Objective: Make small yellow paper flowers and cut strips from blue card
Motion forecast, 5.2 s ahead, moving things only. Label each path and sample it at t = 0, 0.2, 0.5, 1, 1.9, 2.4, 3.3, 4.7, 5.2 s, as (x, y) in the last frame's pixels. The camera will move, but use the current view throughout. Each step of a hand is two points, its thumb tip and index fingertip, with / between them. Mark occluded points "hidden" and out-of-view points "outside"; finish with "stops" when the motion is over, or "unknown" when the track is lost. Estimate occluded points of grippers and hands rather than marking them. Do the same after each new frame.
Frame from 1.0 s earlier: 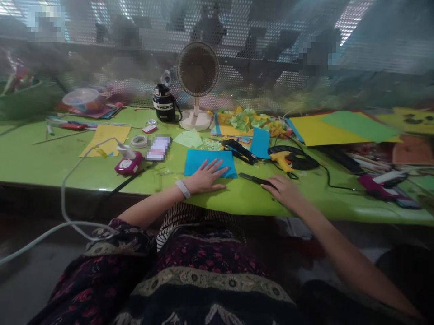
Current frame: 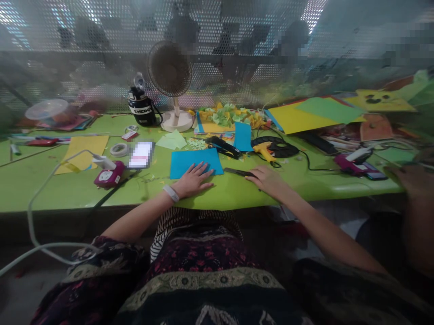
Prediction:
black-handled knife: (243, 173) (243, 173) (241, 173) (238, 173) (234, 176) (232, 177) (232, 175) (217, 177) (218, 178)
right hand: (246, 177)/(246, 175) (246, 177)/(246, 175) (245, 178)/(244, 176) (240, 176)/(240, 174) (236, 179)/(235, 177) (234, 181)/(233, 178) (234, 178)/(233, 176) (218, 180)/(220, 178) (220, 181)/(220, 179)

